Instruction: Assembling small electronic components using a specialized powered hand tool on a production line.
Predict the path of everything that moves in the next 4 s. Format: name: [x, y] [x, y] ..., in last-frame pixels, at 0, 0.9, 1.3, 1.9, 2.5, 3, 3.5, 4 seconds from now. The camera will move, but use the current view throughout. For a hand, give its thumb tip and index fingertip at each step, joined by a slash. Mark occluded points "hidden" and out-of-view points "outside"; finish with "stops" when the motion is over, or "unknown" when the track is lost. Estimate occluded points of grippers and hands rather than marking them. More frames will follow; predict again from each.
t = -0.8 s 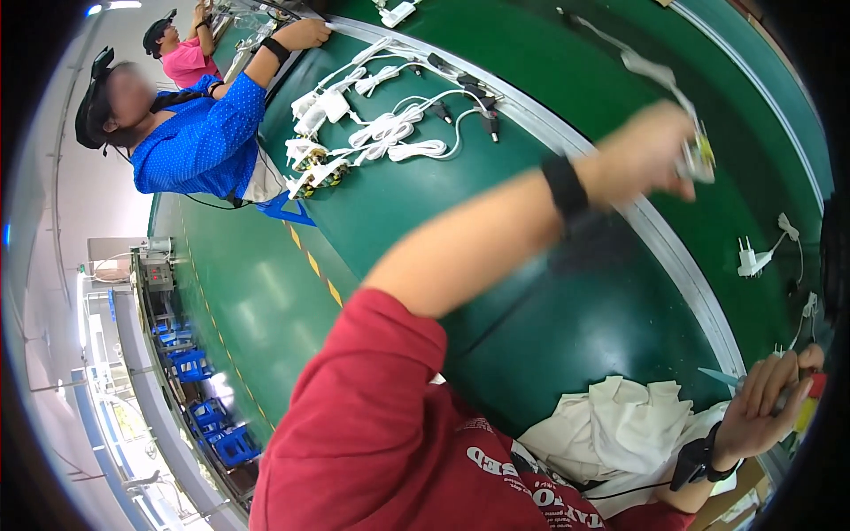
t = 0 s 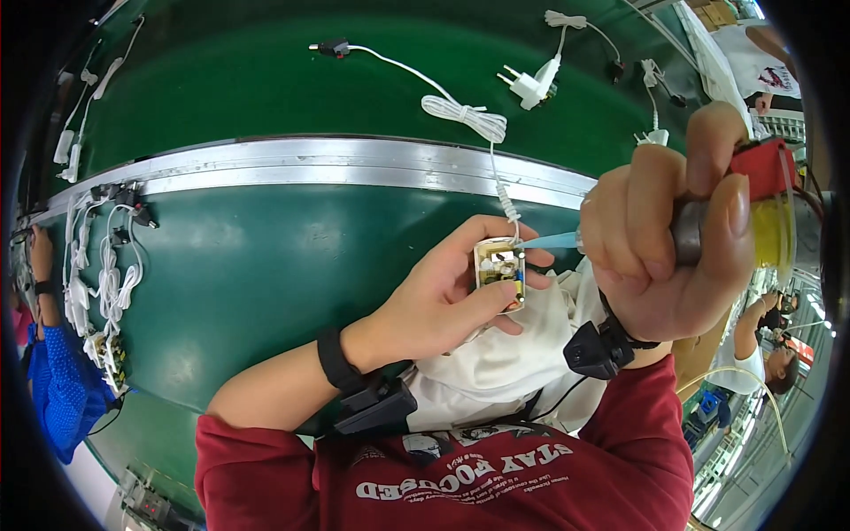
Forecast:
powered glue dispenser with blue nozzle: [717, 231] [664, 218] [654, 203] [644, 202] [647, 205] [572, 193] [573, 145] [496, 117]
open white power adapter with cable: [499, 273] [449, 230] [451, 220] [448, 220] [462, 6] [371, 51] stops
open white power adapter with cable: [72, 162] [72, 162] [72, 162] [72, 162] [72, 162] [78, 146] [266, 101] [385, 236]
left hand: [514, 289]/[528, 234] [464, 232]/[483, 188] [457, 215]/[483, 178] [450, 213]/[484, 183] [509, 47]/[504, 6] [116, 131]/[102, 119] [256, 86]/[285, 70] [412, 257]/[427, 198]
right hand: [753, 184]/[703, 171] [747, 165]/[663, 158] [721, 125]/[634, 137] [724, 161]/[619, 121] [668, 162]/[571, 112] [572, 137]/[502, 112] [565, 68]/[496, 74] [508, 50]/[459, 71]

